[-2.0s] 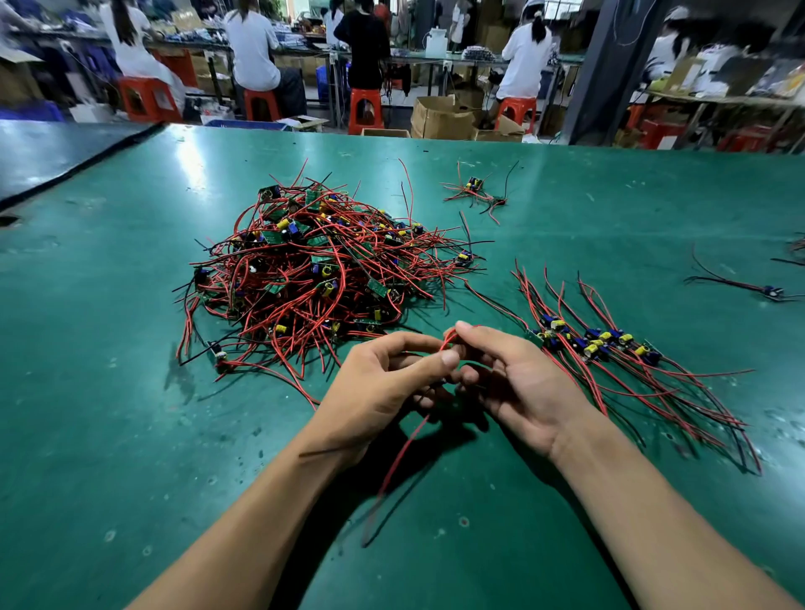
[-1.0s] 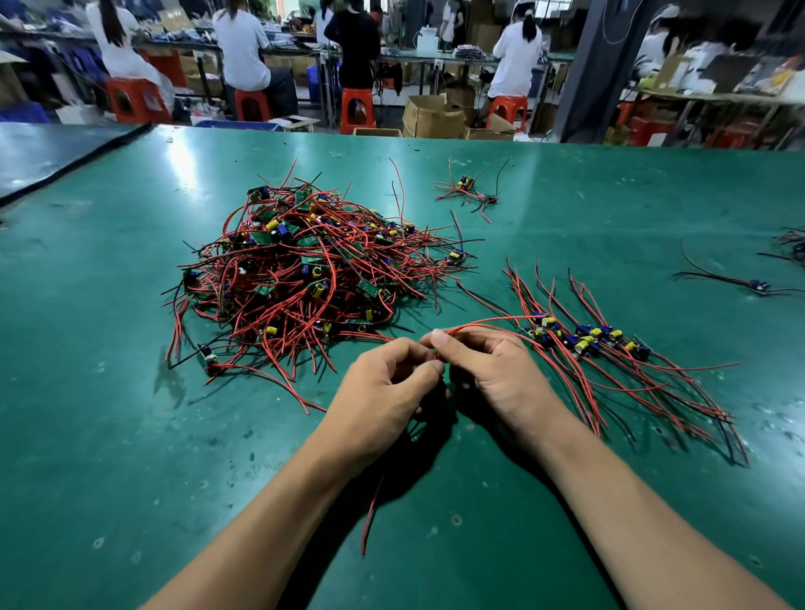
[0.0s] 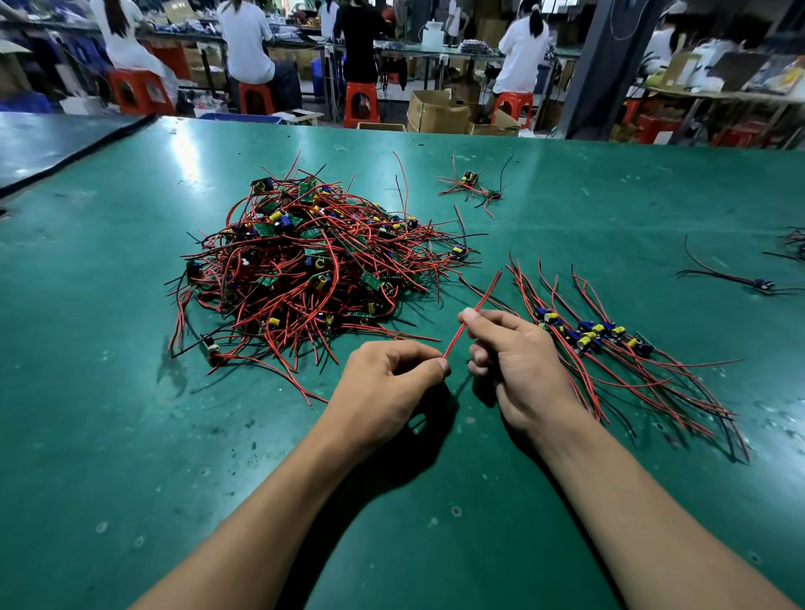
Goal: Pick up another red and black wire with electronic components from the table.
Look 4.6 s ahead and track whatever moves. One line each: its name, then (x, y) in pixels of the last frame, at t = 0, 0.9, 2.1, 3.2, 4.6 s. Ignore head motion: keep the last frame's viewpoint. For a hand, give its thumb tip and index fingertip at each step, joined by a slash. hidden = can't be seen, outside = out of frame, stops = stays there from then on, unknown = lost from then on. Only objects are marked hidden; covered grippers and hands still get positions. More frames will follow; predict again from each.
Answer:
small circuit board with red and black wires: (425, 384) (425, 391) (427, 386) (426, 398) (421, 313)
left hand: (444, 363)/(450, 377) (445, 366)/(447, 377) (443, 355)/(453, 372) (443, 373)/(445, 390) (420, 327)/(417, 302)
right hand: (461, 313)/(467, 319) (510, 288)/(508, 307) (454, 311)/(458, 331) (506, 294)/(511, 317) (453, 303)/(440, 315)

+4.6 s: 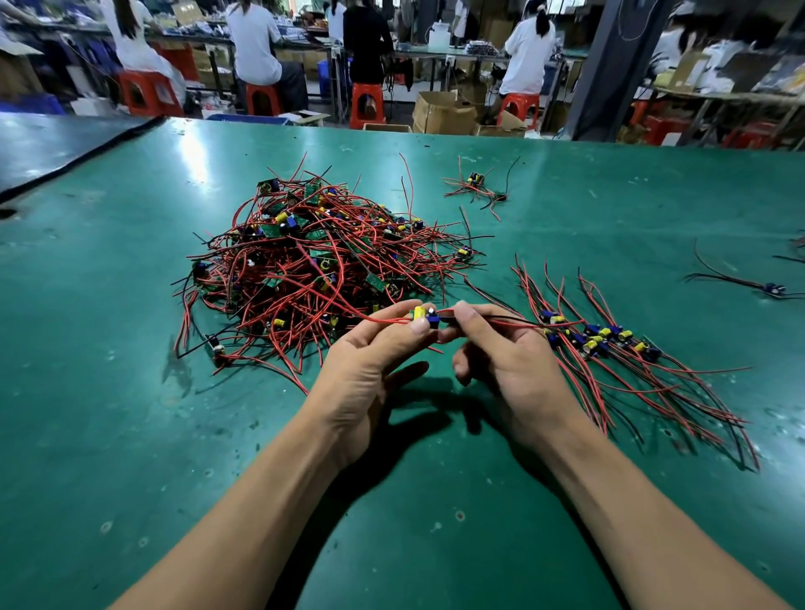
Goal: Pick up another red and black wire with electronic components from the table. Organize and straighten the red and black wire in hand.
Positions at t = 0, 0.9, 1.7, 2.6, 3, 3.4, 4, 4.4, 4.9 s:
small circuit board with red and black wires: (426, 316) (455, 377) (451, 391) (435, 386) (455, 397) (449, 397) (536, 326) (553, 322) (572, 318)
left hand: (425, 330)/(422, 305) (447, 366)/(455, 359) (454, 371)/(465, 376) (438, 360)/(453, 366) (464, 387)/(472, 394) (456, 379)/(466, 389) (422, 323)/(442, 329) (399, 328)/(382, 297) (396, 313)/(371, 259)
right hand: (459, 306)/(446, 318) (433, 335)/(420, 343) (442, 338)/(428, 350) (427, 344)/(416, 359) (501, 292)/(483, 310) (522, 277)/(487, 303) (501, 300)/(503, 292) (503, 320)/(517, 298) (470, 342)/(491, 357)

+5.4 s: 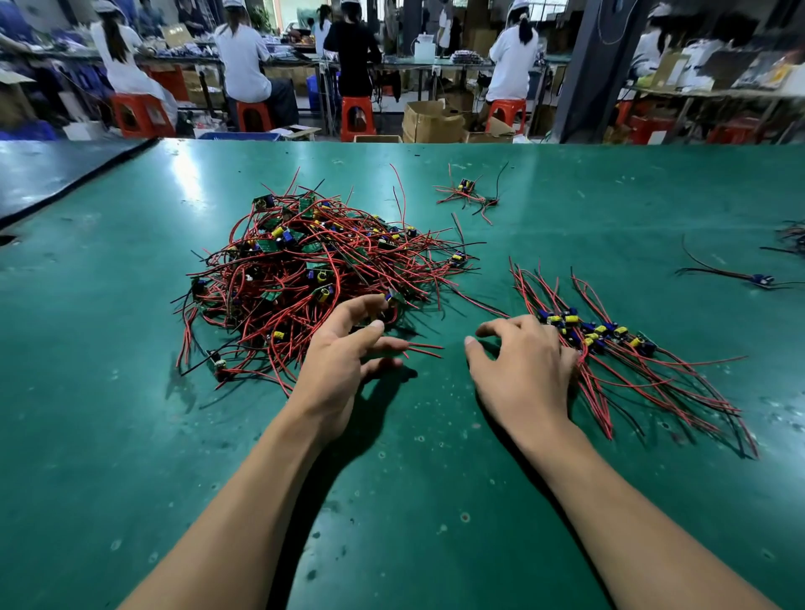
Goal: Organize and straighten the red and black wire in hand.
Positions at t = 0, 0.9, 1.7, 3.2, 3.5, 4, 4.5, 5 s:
small circuit board with red and black wires: (387, 309) (386, 335) (429, 354) (434, 390) (435, 394) (436, 399) (435, 398) (434, 393)
left hand: (382, 325)/(390, 299) (380, 338)/(392, 329) (426, 338)/(429, 351) (443, 370)/(455, 379) (449, 373)/(458, 385) (449, 377)/(456, 386) (450, 377)/(459, 387) (446, 370)/(454, 378)
right hand: (470, 334)/(480, 330) (391, 330)/(396, 295) (433, 351)/(427, 344) (445, 340)/(448, 343) (482, 314)/(491, 317) (514, 295)/(506, 305) (483, 319)/(470, 328) (526, 285)/(493, 298)

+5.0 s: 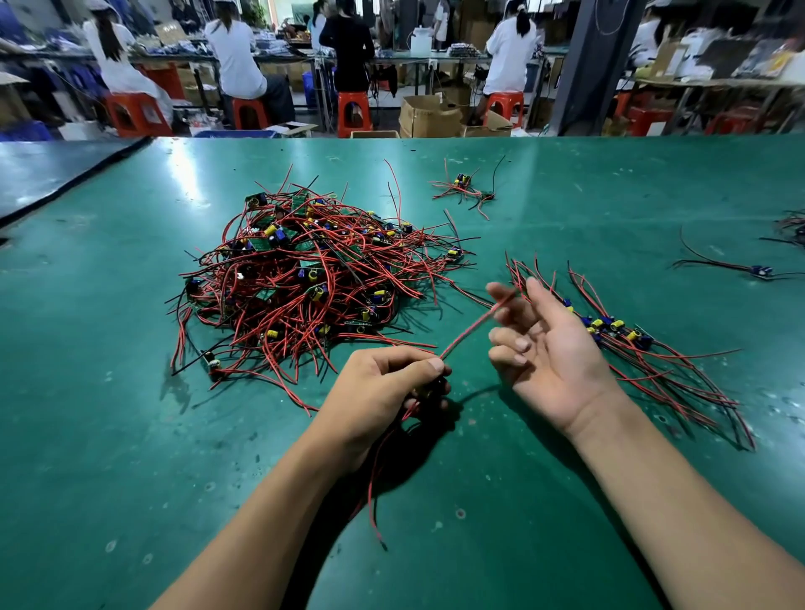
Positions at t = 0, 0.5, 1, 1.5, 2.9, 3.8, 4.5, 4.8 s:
small circuit board with red and black wires: (429, 389) (407, 326) (442, 354) (455, 397) (446, 401) (429, 371) (483, 360) (508, 354)
small circuit board with red and black wires: hidden hidden hidden hidden hidden (367, 313) (367, 313) (373, 332)
left hand: (440, 365)/(448, 373) (398, 307)/(398, 317) (432, 340)/(444, 334) (454, 397)/(452, 377) (449, 381)/(449, 382) (421, 327)/(448, 346) (359, 347)/(362, 310) (363, 344)/(367, 321)
right hand: (521, 279)/(487, 292) (407, 364)/(416, 361) (444, 342)/(461, 366) (425, 356)/(449, 364) (460, 317)/(451, 338) (420, 349)/(434, 345) (474, 336)/(484, 311) (472, 350)/(483, 335)

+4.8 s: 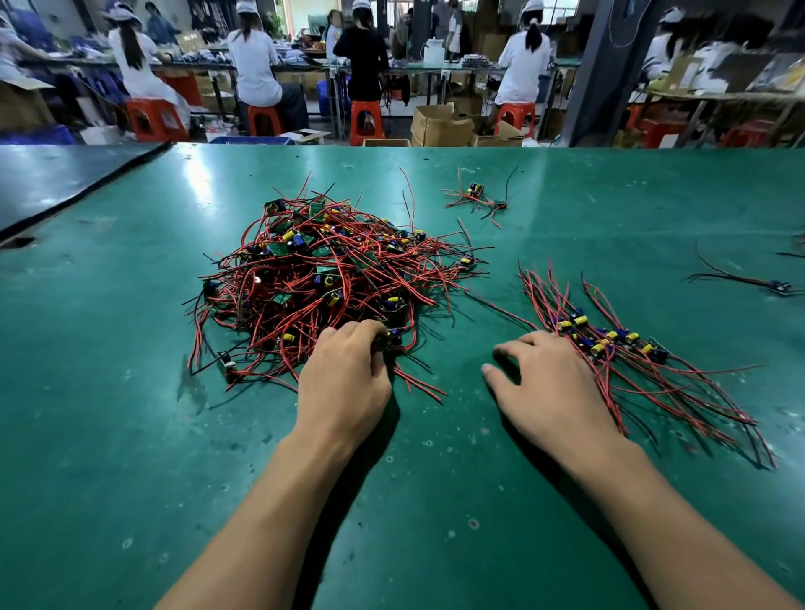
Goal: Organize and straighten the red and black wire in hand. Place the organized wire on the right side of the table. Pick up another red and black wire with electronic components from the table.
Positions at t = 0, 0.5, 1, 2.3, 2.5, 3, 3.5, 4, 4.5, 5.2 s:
small circuit board with red and black wires: (524, 365) (561, 357) stops
small circuit board with red and black wires: (387, 340) (389, 344) (394, 328) (448, 409) (447, 410) (444, 417) (444, 409) (451, 416) (447, 405) (436, 340)
left hand: (377, 351)/(381, 328) (401, 346)/(394, 325) (402, 321)/(397, 308) (462, 393)/(467, 396) (463, 394)/(463, 394) (468, 404)/(467, 402) (462, 386)/(468, 390) (474, 397)/(479, 401) (460, 372)/(468, 381) (427, 330)/(424, 318)
right hand: (485, 360)/(496, 346) (451, 372)/(454, 370) (456, 360)/(453, 359) (450, 366)/(447, 388) (454, 361)/(449, 382) (496, 320)/(487, 329) (457, 354)/(447, 371) (521, 302)/(504, 321) (528, 286)/(486, 328) (434, 412)/(426, 397)

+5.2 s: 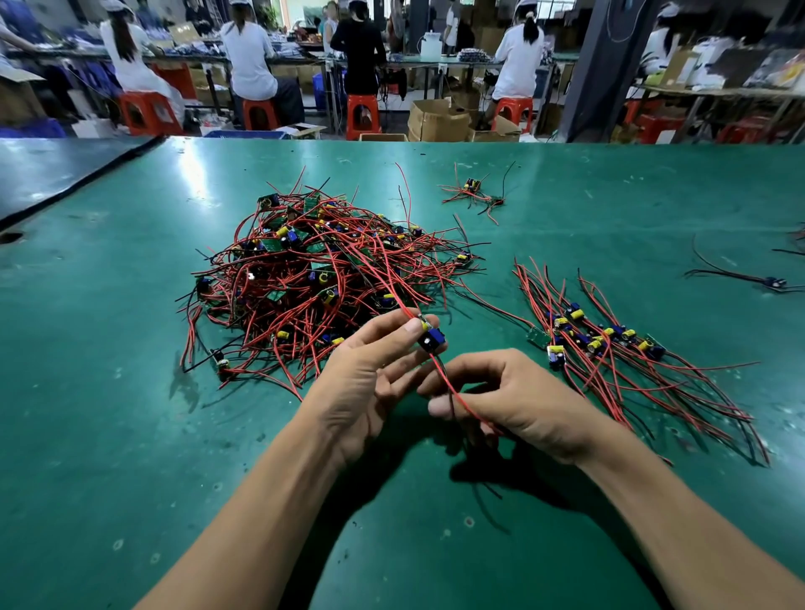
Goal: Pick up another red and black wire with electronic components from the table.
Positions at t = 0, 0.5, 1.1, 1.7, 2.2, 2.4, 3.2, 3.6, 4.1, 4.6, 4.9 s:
small circuit board with red and black wires: (430, 337) (439, 327) (471, 370) (448, 379) (457, 391) (457, 394) (448, 399) (446, 397) (446, 402) (450, 408) (449, 409)
left hand: (421, 327)/(419, 315) (434, 334)/(423, 311) (465, 363)/(458, 347) (458, 388)/(459, 365) (465, 369)/(477, 376) (468, 375)/(485, 384) (458, 366)/(476, 394) (453, 367)/(469, 392) (458, 374)/(472, 400) (463, 375)/(473, 403) (467, 373)/(476, 394)
right hand: (428, 409)/(420, 394) (469, 318)/(453, 339) (464, 326)/(447, 339) (455, 348)/(447, 354) (456, 340)/(436, 349) (452, 339)/(431, 355) (487, 318)/(484, 321) (459, 345)/(451, 347) (485, 321)/(484, 330) (524, 299)/(523, 308) (532, 293)/(522, 305)

